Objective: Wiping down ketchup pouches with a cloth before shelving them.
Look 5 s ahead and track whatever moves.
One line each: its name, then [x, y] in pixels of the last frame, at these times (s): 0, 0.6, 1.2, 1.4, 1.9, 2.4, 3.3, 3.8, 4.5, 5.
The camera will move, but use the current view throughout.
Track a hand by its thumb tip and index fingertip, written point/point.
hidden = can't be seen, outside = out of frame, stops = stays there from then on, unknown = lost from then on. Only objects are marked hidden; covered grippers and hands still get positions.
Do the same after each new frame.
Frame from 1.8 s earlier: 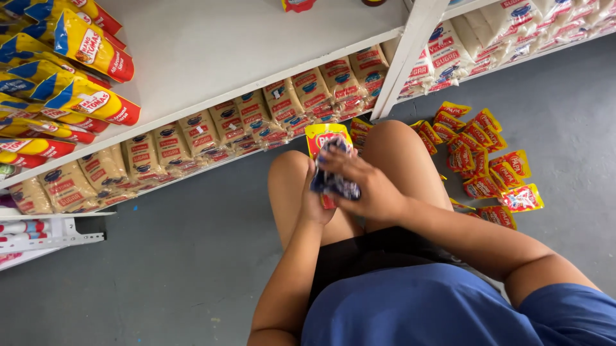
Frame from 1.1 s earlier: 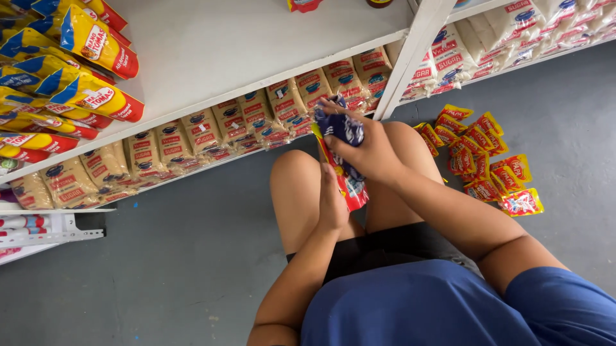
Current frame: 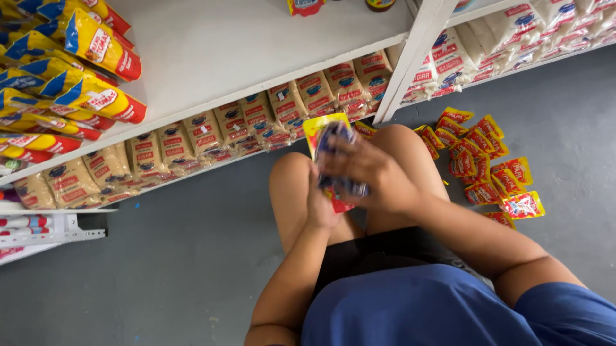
navy patterned cloth: [337, 161] [341, 189] [333, 191] [340, 150] [355, 181] [331, 132] [323, 163] [322, 145] [322, 160] [366, 115]
red and yellow banana ketchup pouch: [330, 161] [325, 156] [314, 161] [335, 172] [316, 150] [317, 151] [309, 139] [315, 147] [305, 142] [328, 152]
left hand: [308, 167]/[336, 148] [302, 164]/[337, 147] [288, 162]/[327, 141] [310, 167]/[339, 149] [302, 154]/[313, 129] [303, 154]/[326, 132] [292, 157]/[317, 139] [301, 162]/[319, 141] [281, 158]/[312, 134] [309, 154]/[327, 136]
right hand: [341, 193]/[324, 168] [351, 220]/[325, 193] [339, 218]/[318, 195] [346, 183]/[326, 160] [350, 191]/[347, 167] [329, 174]/[312, 132] [326, 199]/[305, 157] [324, 178]/[306, 136] [325, 193]/[303, 159] [352, 134]/[350, 112]

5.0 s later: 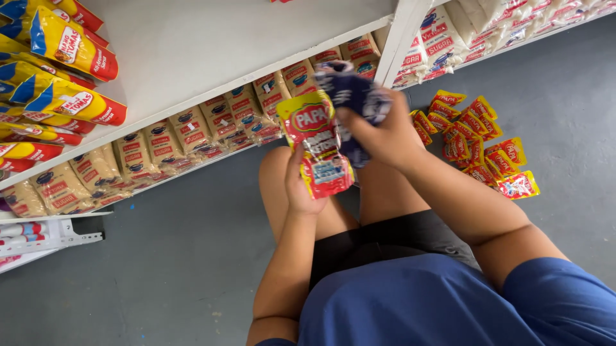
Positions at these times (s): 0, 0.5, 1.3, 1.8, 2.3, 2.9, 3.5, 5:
navy patterned cloth: [353, 104] [329, 144] [333, 162] [327, 105] [313, 144] [324, 156] [321, 146] [322, 182]
red and yellow banana ketchup pouch: [317, 144] [296, 129] [283, 126] [319, 159] [320, 152] [331, 167] [328, 170] [317, 145]
left hand: [296, 147]/[315, 127] [301, 147]/[299, 123] [309, 133]/[258, 111] [280, 141]/[316, 121] [275, 141]/[319, 118] [293, 144]/[334, 132] [290, 147]/[322, 130] [283, 139]/[328, 118]
right hand: [339, 125]/[336, 102] [318, 162]/[304, 123] [332, 170]/[326, 147] [333, 131]/[331, 90] [328, 180]/[308, 163] [343, 181]/[316, 172] [340, 173]/[315, 158] [344, 198]/[318, 184]

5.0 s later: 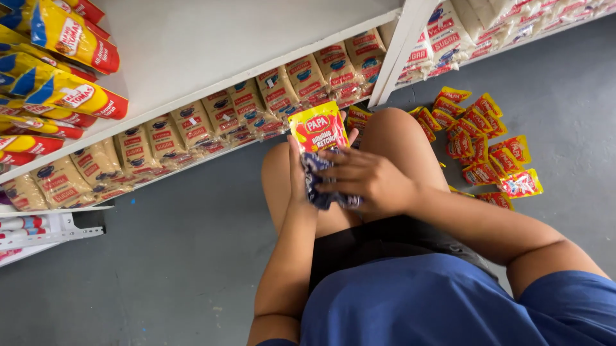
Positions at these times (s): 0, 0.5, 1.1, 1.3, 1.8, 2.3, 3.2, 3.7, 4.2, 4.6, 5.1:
navy patterned cloth: [325, 180] [327, 131] [329, 120] [322, 134] [331, 119] [333, 183] [379, 139] [339, 177] [328, 130] [339, 172] [362, 148]
red and yellow banana ketchup pouch: [321, 142] [334, 162] [335, 162] [331, 160] [339, 164] [322, 142] [296, 140] [307, 134] [321, 137] [318, 133] [306, 138]
left hand: [287, 136]/[333, 115] [301, 142]/[329, 125] [303, 143]/[330, 124] [297, 143]/[327, 125] [304, 144]/[333, 124] [290, 141]/[329, 118] [261, 134]/[291, 101] [270, 126]/[306, 97] [281, 128]/[328, 102] [281, 128]/[324, 101] [264, 131]/[297, 93]
right hand: [348, 197]/[321, 182] [335, 152]/[323, 127] [333, 147]/[327, 114] [333, 158]/[316, 132] [337, 156]/[317, 129] [346, 206]/[324, 184] [369, 168]/[366, 151] [355, 201]/[330, 183] [344, 166]/[325, 138] [350, 194]/[327, 175] [375, 179]/[357, 152]

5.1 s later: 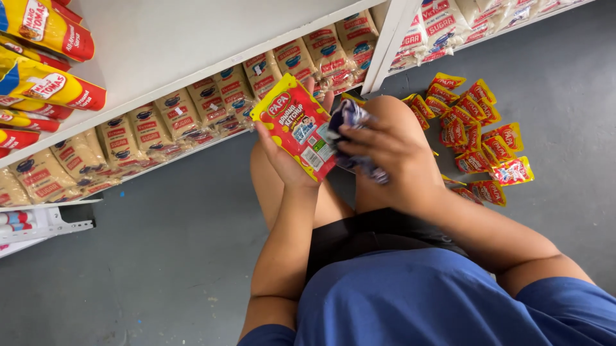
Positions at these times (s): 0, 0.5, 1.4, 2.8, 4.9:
navy patterned cloth: [354, 137] [382, 148] [363, 162] [364, 123] hidden
red and yellow banana ketchup pouch: [297, 128] [283, 126] [295, 119] [326, 120] outside
left hand: [254, 121]/[288, 81] [238, 135]/[256, 90] [249, 123]/[281, 73] [317, 120]/[305, 106] outside
right hand: [369, 170]/[349, 141] [375, 164]/[365, 145] [367, 140]/[355, 134] [365, 145]/[362, 127] unknown

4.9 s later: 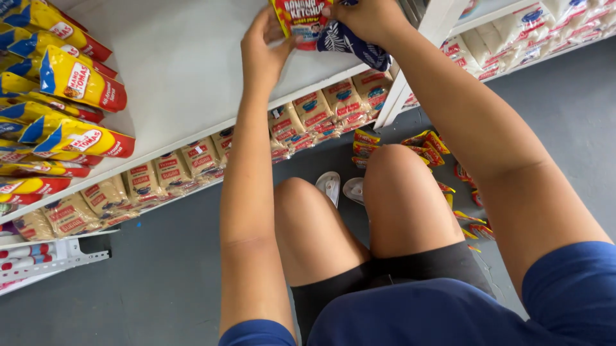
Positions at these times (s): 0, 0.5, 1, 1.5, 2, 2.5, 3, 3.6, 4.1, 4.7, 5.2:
navy patterned cloth: hidden [355, 41] [354, 42] [423, 82] [531, 208] [495, 205] [523, 188] [490, 123] [319, 159] [320, 172] [321, 168]
red and yellow banana ketchup pouch: [304, 12] [308, 8] [303, 7] [299, 24] stops
red and yellow banana ketchup pouch: [472, 163] [472, 163] [472, 163] [472, 163] [472, 163] [478, 181] [490, 166] [371, 174] [318, 152] [326, 137] [320, 138]
left hand: [302, 34]/[285, 6] [297, 36]/[293, 28] [296, 40]/[290, 31] [286, 70]/[277, 36] [365, 121]/[379, 119] [381, 128]/[395, 127] [443, 136]/[456, 124] [384, 199]/[389, 158] [298, 160]/[320, 141] [294, 142]/[331, 136] [291, 143]/[324, 132]

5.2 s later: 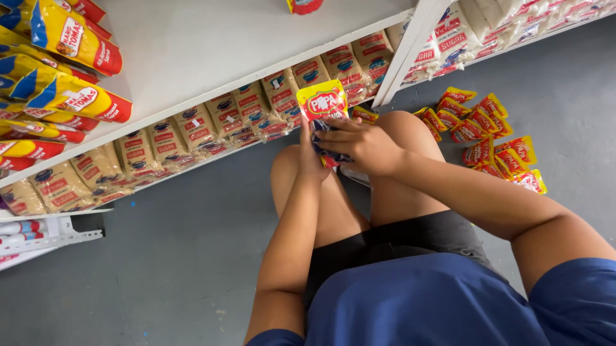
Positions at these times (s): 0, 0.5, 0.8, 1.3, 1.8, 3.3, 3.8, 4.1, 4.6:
navy patterned cloth: [330, 142] [330, 146] [327, 114] [341, 135] [325, 113] [359, 164] [377, 178] [358, 89] [393, 150]
red and yellow banana ketchup pouch: [324, 117] [314, 109] [316, 112] [311, 112] [334, 124] [293, 131] [297, 115] [335, 129] [303, 117]
left hand: [298, 119]/[332, 107] [286, 111]/[322, 93] [290, 111]/[323, 96] [287, 114]/[316, 97] [305, 119]/[328, 106] [275, 139]/[286, 101] [273, 121]/[293, 90] [304, 126]/[338, 100] [272, 120]/[306, 85]
right hand: [339, 157]/[318, 141] [339, 162]/[319, 147] [335, 131]/[315, 114] [336, 147]/[328, 127] [327, 134]/[315, 118] [348, 148]/[344, 139] [366, 173]/[359, 162] [363, 105]/[359, 82] [376, 135]/[377, 127]

